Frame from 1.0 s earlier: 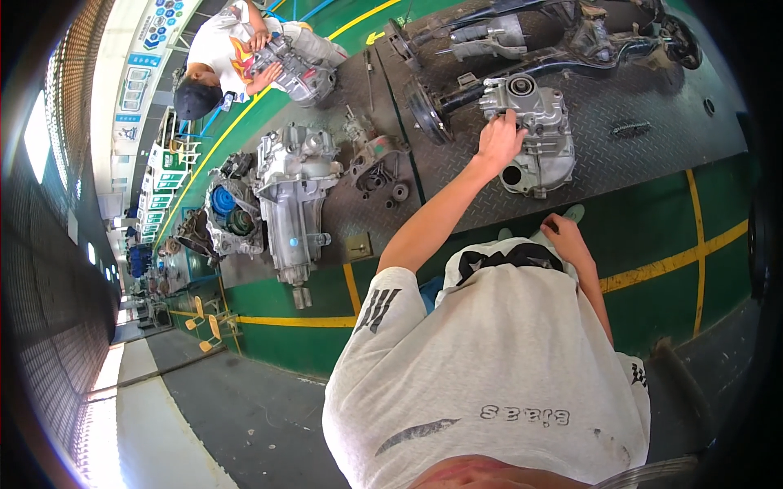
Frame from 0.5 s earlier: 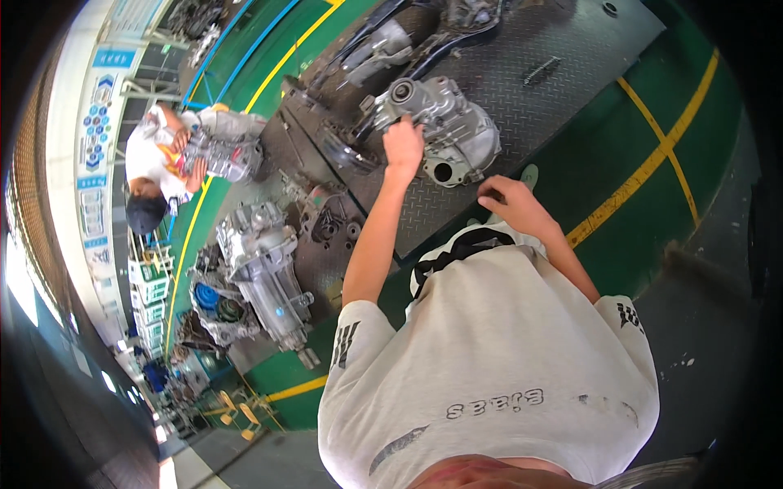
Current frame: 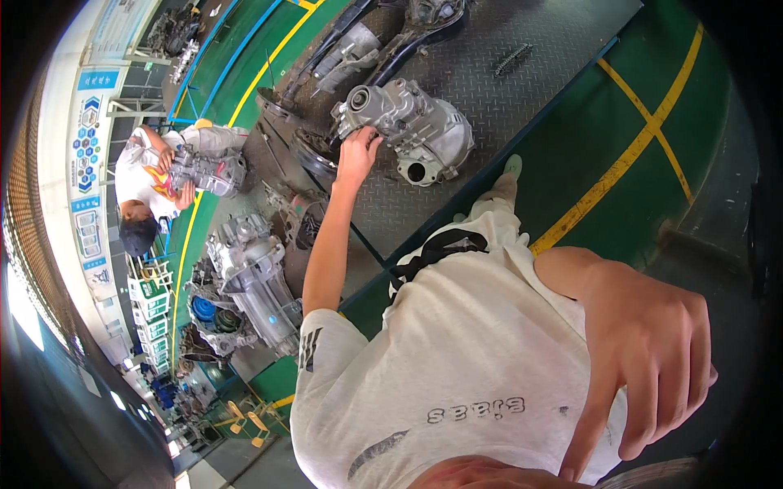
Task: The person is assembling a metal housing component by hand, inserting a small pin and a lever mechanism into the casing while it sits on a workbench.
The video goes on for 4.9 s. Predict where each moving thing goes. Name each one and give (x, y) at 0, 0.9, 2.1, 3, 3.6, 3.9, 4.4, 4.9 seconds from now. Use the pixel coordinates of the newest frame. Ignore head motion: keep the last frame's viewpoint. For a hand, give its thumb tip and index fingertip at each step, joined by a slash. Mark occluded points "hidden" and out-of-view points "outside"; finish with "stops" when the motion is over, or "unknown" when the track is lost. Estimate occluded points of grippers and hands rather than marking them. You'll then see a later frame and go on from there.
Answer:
small silver metal pin: hidden (397, 139) (438, 123) hidden hidden hidden hidden hidden
left hand: (382, 138)/(375, 133) (395, 142)/(391, 129) (431, 133)/(438, 128) (427, 119)/(426, 91) stops
right hand: (714, 376)/(671, 419) (424, 146)/(402, 128) (433, 84)/(421, 79) (430, 83)/(423, 72) (424, 83)/(416, 73) (423, 83)/(423, 68) (420, 86)/(432, 73) (423, 86)/(431, 72)

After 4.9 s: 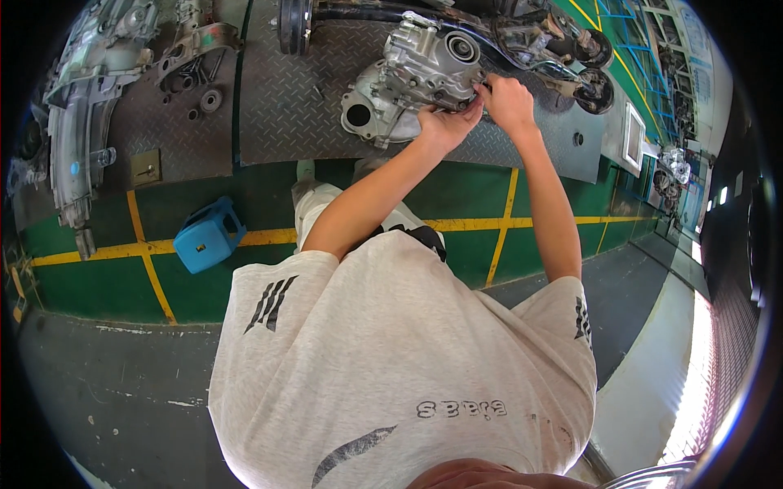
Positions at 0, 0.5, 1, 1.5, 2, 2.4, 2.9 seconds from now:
left hand: (435, 96)/(464, 85) (435, 94)/(461, 82) (433, 96)/(459, 84) (431, 94)/(459, 83) (430, 93)/(456, 81) (431, 92)/(458, 81) (421, 130)/(440, 148)

